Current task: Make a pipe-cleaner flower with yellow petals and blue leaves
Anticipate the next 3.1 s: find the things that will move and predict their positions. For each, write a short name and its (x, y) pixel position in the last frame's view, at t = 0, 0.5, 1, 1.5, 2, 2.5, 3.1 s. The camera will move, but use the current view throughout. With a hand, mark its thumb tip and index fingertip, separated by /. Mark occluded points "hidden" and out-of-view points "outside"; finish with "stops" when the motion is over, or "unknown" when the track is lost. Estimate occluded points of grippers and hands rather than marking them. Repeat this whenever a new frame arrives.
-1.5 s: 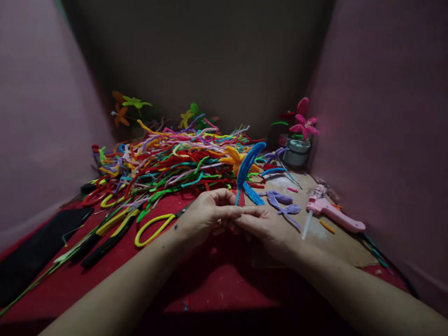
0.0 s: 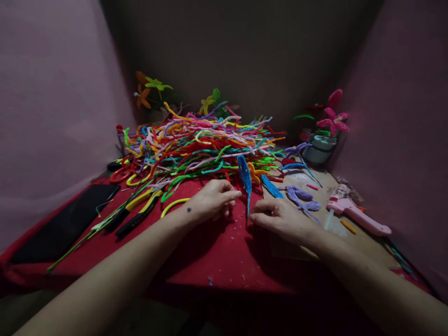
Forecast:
scissors with red and yellow handles: (178, 206) (192, 210) (196, 247) (222, 275) (233, 266) (235, 261) (203, 232)
left hand: (242, 192)/(237, 200) (184, 216)/(184, 216) (205, 269)/(214, 251) (243, 299)/(245, 298) (252, 278)/(250, 276) (253, 264)/(247, 266) (210, 233)/(205, 231)
right hand: (253, 218)/(255, 228) (252, 213)/(255, 223) (255, 209)/(253, 218) (257, 210)/(252, 216) (257, 210)/(255, 217) stops

